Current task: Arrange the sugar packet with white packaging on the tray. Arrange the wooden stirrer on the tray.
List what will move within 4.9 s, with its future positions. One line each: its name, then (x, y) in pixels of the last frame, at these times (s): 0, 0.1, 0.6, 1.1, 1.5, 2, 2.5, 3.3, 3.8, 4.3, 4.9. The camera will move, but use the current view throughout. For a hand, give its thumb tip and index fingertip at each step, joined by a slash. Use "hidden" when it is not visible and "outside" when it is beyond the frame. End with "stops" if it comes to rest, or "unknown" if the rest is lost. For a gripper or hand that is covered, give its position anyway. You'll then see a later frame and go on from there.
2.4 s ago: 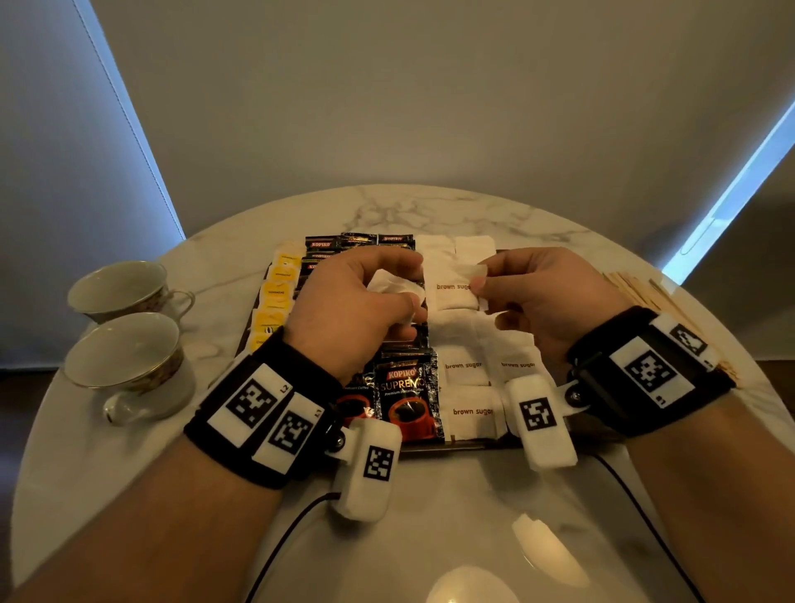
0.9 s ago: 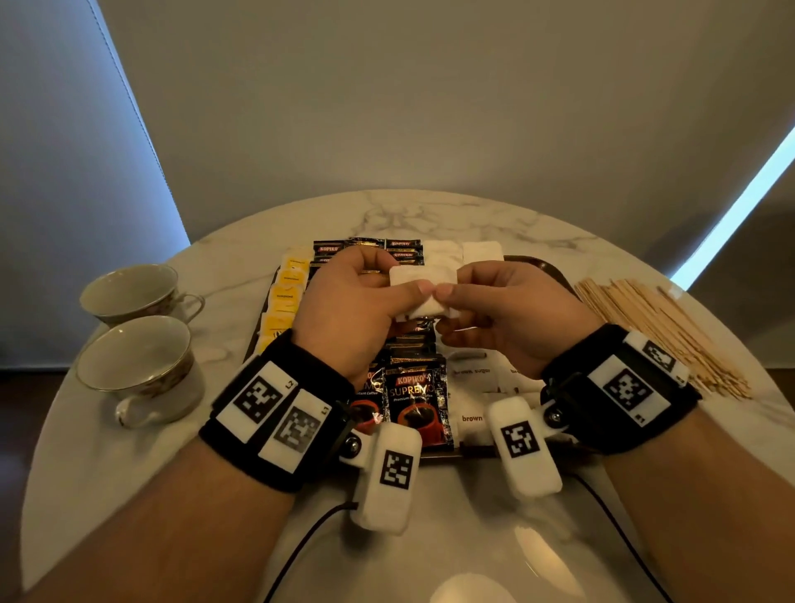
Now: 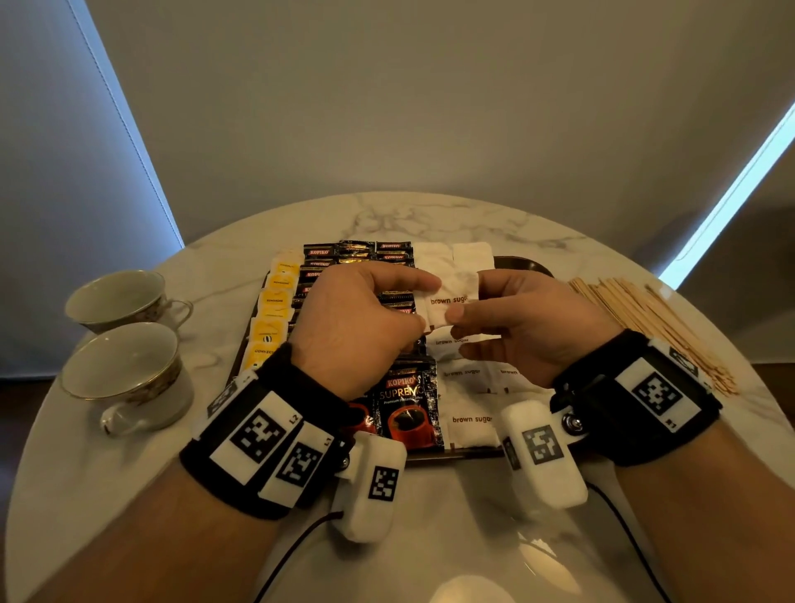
white brown-sugar packet: (447, 300) (448, 301) (506, 304) (531, 343) (572, 347) stops
brown tray of packets: (415, 351) (415, 351) (415, 351) (415, 351) (415, 351) (415, 351) (415, 351) (443, 347) (422, 288) (410, 251) (449, 314)
pile of wooden stirrers: (648, 323) (648, 323) (648, 323) (648, 323) (648, 323) (648, 323) (648, 323) (626, 323) (606, 309) (549, 366) (382, 544)
left hand: (419, 323)/(438, 281) (422, 323)/(442, 281) (457, 330)/(453, 279) (482, 378)/(487, 366) (494, 380)/(501, 361) (494, 385)/(511, 366) (502, 386)/(516, 361) (442, 457)/(432, 453) (421, 366)/(401, 356) (395, 310)/(381, 307) (425, 409)/(456, 385)
right hand: (448, 317)/(437, 299) (453, 308)/(445, 306) (516, 305)/(509, 293) (526, 341)/(523, 328) (506, 304)/(499, 309) (547, 283)/(527, 289) (584, 290)/(547, 296) (626, 316)/(648, 302) (618, 331)/(636, 290) (597, 431)/(555, 351) outside/(357, 543)

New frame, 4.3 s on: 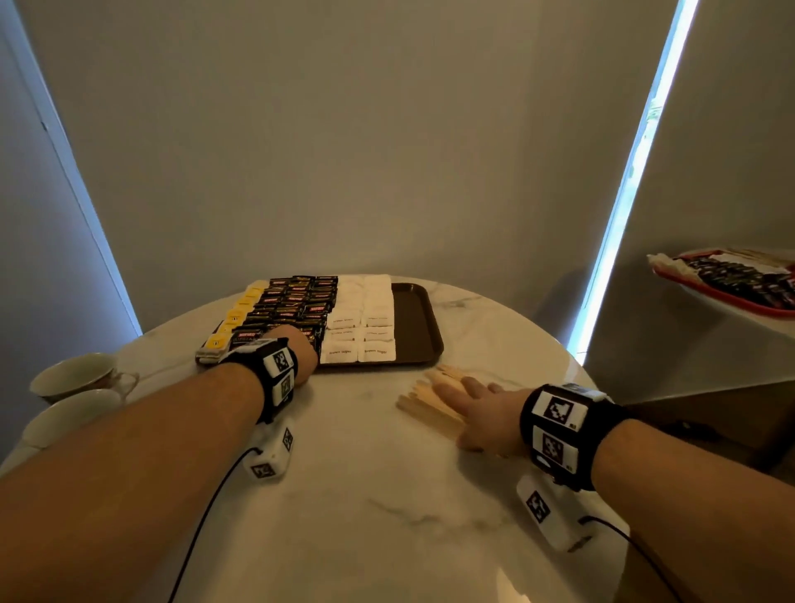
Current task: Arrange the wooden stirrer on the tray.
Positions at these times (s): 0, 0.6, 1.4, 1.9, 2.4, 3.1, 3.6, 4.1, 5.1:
brown tray of packets: (329, 321) (353, 360) (362, 390) (349, 387) stops
pile of wooden stirrers: (437, 399) (281, 560) (283, 570) (338, 553) stops
bundle of wooden stirrers: hidden hidden hidden (319, 416) (317, 325) (278, 318) (276, 288) (215, 307) (250, 274)
left hand: (312, 368)/(304, 368) (320, 436)/(350, 417) (295, 474)/(291, 467) (261, 324)/(287, 318) (237, 270)/(298, 295) (234, 322)/(296, 326) (208, 298)/(280, 309) (201, 260)/(219, 294) (239, 245)/(225, 265)
right hand: (462, 441)/(434, 384) (337, 598)/(249, 538) outside/(265, 528) (269, 425)/(291, 436) (286, 249)/(326, 299) (207, 311)/(239, 316) (227, 308)/(255, 330) (225, 307)/(228, 315) (274, 243)/(299, 269)

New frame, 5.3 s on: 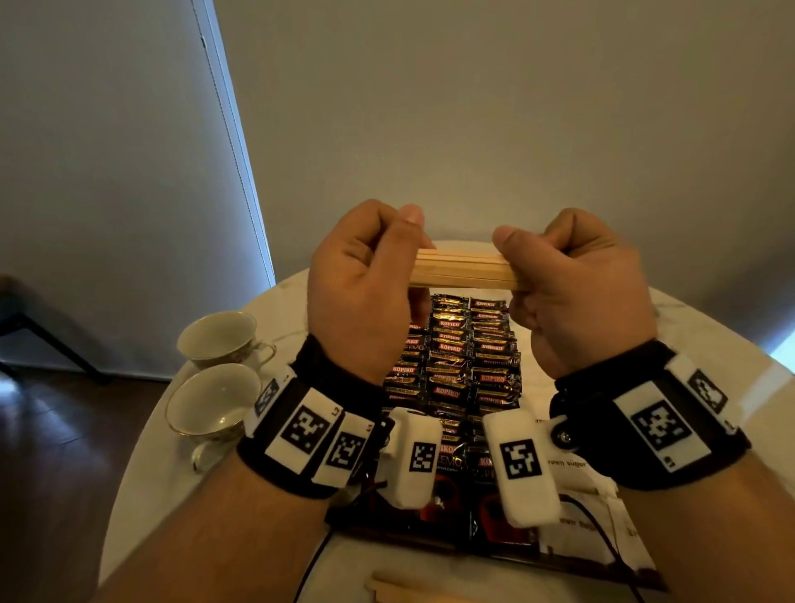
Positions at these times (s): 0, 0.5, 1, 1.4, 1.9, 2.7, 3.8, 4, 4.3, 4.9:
pile of wooden stirrers: (416, 593) (416, 593) (416, 593) (416, 593) (416, 593) (416, 593) (416, 593) (416, 593) (416, 593) outside
bundle of wooden stirrers: (457, 269) (458, 281) (446, 292) (552, 376) (682, 438) (709, 510) (726, 506) (745, 519) (697, 465) (697, 465)
left hand: (401, 207)/(419, 248) (434, 221)/(420, 270) (421, 242)/(392, 264) (523, 304)/(514, 330) (678, 493)/(687, 490) (697, 549)/(684, 530) outside/(725, 553) outside/(755, 551) outside/(513, 581) outside
right hand: (504, 226)/(554, 263) (493, 230)/(525, 271) (450, 264)/(479, 296) (543, 395)/(580, 406) (675, 470)/(710, 471) (735, 508)/(707, 493) (701, 436)/(673, 420) (692, 441)/(678, 435) outside outside

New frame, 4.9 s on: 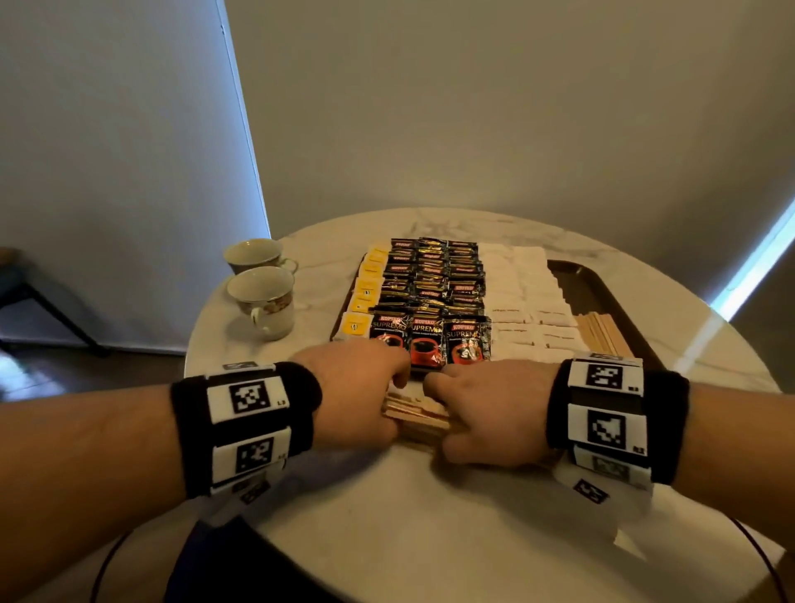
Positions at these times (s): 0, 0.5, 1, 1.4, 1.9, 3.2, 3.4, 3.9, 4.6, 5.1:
pile of wooden stirrers: (419, 419) (444, 444) stops
bundle of wooden stirrers: hidden (456, 341) (463, 304) (484, 216) (458, 195) (400, 232) (386, 207) (411, 177) (415, 190) (423, 201)
left hand: (406, 427)/(409, 392) (412, 320)/(432, 278) (437, 222)/(446, 200) (413, 172)/(465, 227) (389, 217)/(444, 245) (412, 176)/(420, 199) (386, 140)/(394, 175) (416, 141)/(392, 148) (406, 152)/(373, 129) (402, 158)/(397, 144)
right hand: (430, 452)/(426, 401) (428, 354)/(435, 361) (422, 301)/(409, 293) (459, 155)/(470, 183) (418, 163)/(428, 173) (374, 267)/(376, 264) (378, 236)/(377, 230) (438, 164)/(460, 191) (439, 171)/(442, 193) (438, 181)/(438, 196)

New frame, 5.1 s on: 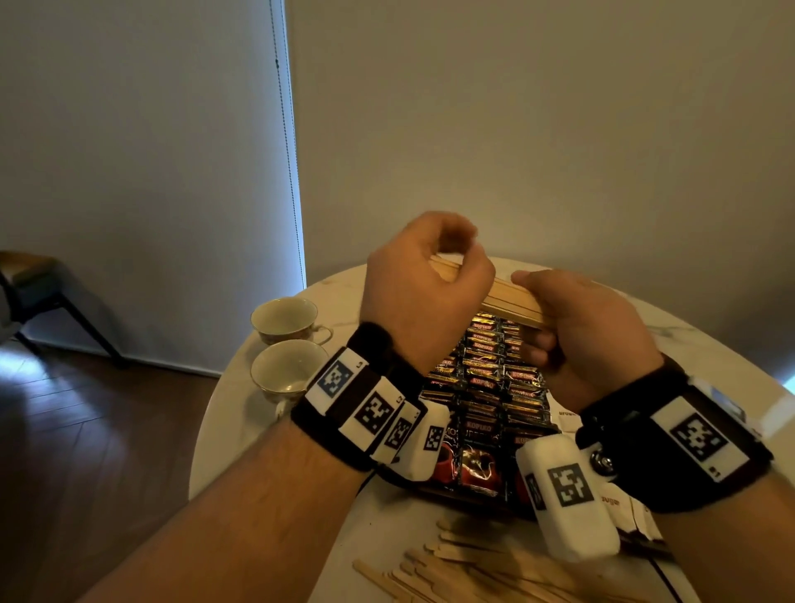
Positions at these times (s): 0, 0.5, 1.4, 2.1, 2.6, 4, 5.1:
pile of wooden stirrers: (484, 572) (484, 572) (484, 572) (484, 572) (484, 572) (484, 572) (470, 547)
bundle of wooden stirrers: (497, 296) (505, 308) (634, 316) (658, 382) (669, 389) hidden (656, 375)
left hand: (478, 247)/(473, 229) (491, 253)/(474, 290) (606, 253)/(589, 284) (648, 376)/(637, 367) (657, 391)/(644, 384) (645, 339)/(660, 355) (471, 587)/(461, 547)
right hand: (516, 271)/(514, 288) (519, 277)/(512, 301) (623, 329)/(651, 322) (632, 380)/(670, 386) (669, 392)/(671, 385) (625, 504)/(605, 469) (490, 582)/(486, 569)

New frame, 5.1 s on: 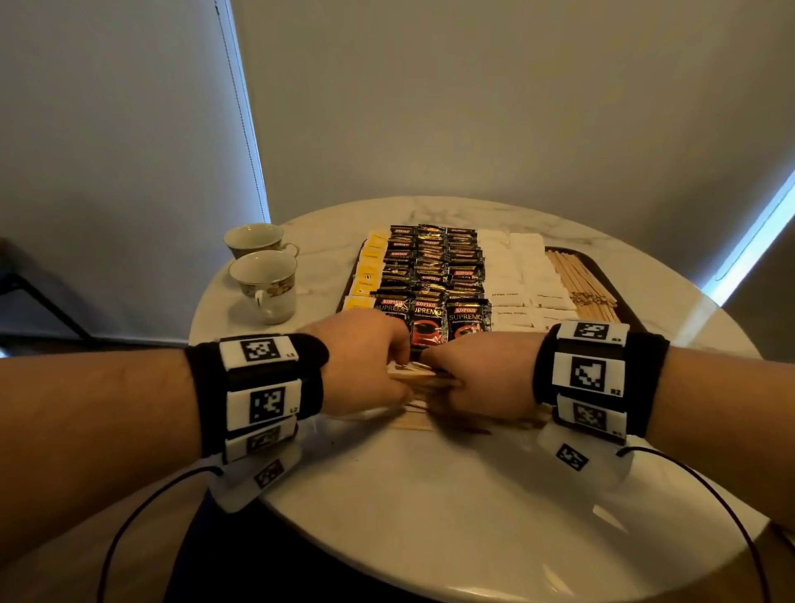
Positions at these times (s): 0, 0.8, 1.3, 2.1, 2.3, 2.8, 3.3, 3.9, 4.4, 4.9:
bundle of wooden stirrers: hidden (468, 276) (499, 198) (462, 184) (464, 186) (445, 180) (393, 211) (383, 180) (415, 168) (429, 170)
left hand: (417, 391)/(409, 368) (445, 211)/(466, 186) (434, 136)/(473, 173) (406, 208)/(436, 229) (406, 212)/(441, 233) (394, 180)/(446, 225) (394, 184)/(424, 197) (378, 156)/(336, 142) (391, 109)/(398, 156) (424, 107)/(403, 158)
right hand: (433, 393)/(430, 386) (416, 270)/(427, 281) (472, 128)/(487, 178) (424, 146)/(429, 171) (426, 150)/(430, 171) (402, 180)/(420, 209) (383, 249)/(386, 241) (415, 167)/(416, 190) (440, 140)/(456, 168) (437, 149)/(453, 166)

